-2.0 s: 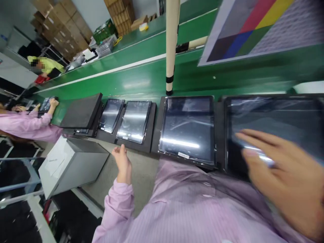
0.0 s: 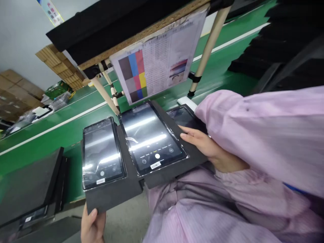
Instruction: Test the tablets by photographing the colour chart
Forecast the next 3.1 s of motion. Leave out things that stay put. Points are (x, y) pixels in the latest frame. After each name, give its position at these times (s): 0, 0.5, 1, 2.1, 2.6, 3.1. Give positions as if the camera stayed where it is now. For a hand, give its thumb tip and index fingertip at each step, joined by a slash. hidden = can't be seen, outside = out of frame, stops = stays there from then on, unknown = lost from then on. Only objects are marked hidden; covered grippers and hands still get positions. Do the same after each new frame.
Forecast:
black foam tray: (133, 162) (140, 154) (168, 153) (173, 152) (172, 148) (169, 145)
black tablet: (103, 153) (114, 149) (135, 144) (145, 139) (145, 148) (142, 147)
black tablet: (151, 138) (158, 136) (190, 132) (195, 133) (193, 133) (190, 132)
right hand: (179, 135)/(168, 128) (182, 128)/(182, 129) (209, 119)/(210, 126) (145, 114)/(142, 112) (147, 113)/(149, 113) (170, 103)/(174, 109)

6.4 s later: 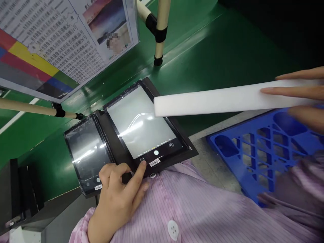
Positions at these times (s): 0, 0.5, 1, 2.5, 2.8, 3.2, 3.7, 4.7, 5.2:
black tablet: (90, 154) (90, 154) (90, 154) (79, 124) (86, 118) (84, 120) (87, 142) (89, 164) (89, 164)
black tablet: (143, 126) (143, 126) (143, 126) (143, 126) (143, 126) (143, 126) (143, 126) (143, 126) (153, 128)
left hand: (139, 178)/(142, 164) (117, 187)/(121, 176) (110, 185)/(106, 173) (68, 198)/(52, 165) (114, 165)/(48, 170) (115, 164)/(47, 172) (56, 187)/(49, 167) (67, 175)/(64, 164) (150, 167)/(135, 142)

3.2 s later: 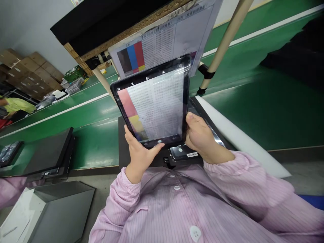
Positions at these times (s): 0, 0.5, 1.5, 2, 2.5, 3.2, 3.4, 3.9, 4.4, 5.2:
black tablet: (154, 105) (153, 117) (131, 143) stops
black tablet: (192, 145) (192, 145) (192, 145) (209, 124) (177, 108) (156, 104) (157, 103) (156, 102) (157, 108) (198, 125)
left hand: (163, 142)/(124, 125) (127, 134)/(122, 125) (117, 143)/(114, 136) (191, 156)/(179, 135) (157, 147)/(129, 125) (164, 144)/(124, 128) (164, 144)/(125, 128) (166, 145)/(124, 128) (140, 145)/(125, 129) (162, 132)/(156, 126)
right hand: (185, 111)/(173, 115) (190, 117)/(180, 92) (222, 113)/(218, 104) (221, 112)/(209, 104) (231, 114)/(191, 91) (192, 105)/(166, 109) (194, 105)/(166, 110) (195, 106)/(167, 108) (200, 108)/(169, 106) (232, 90)/(206, 89)

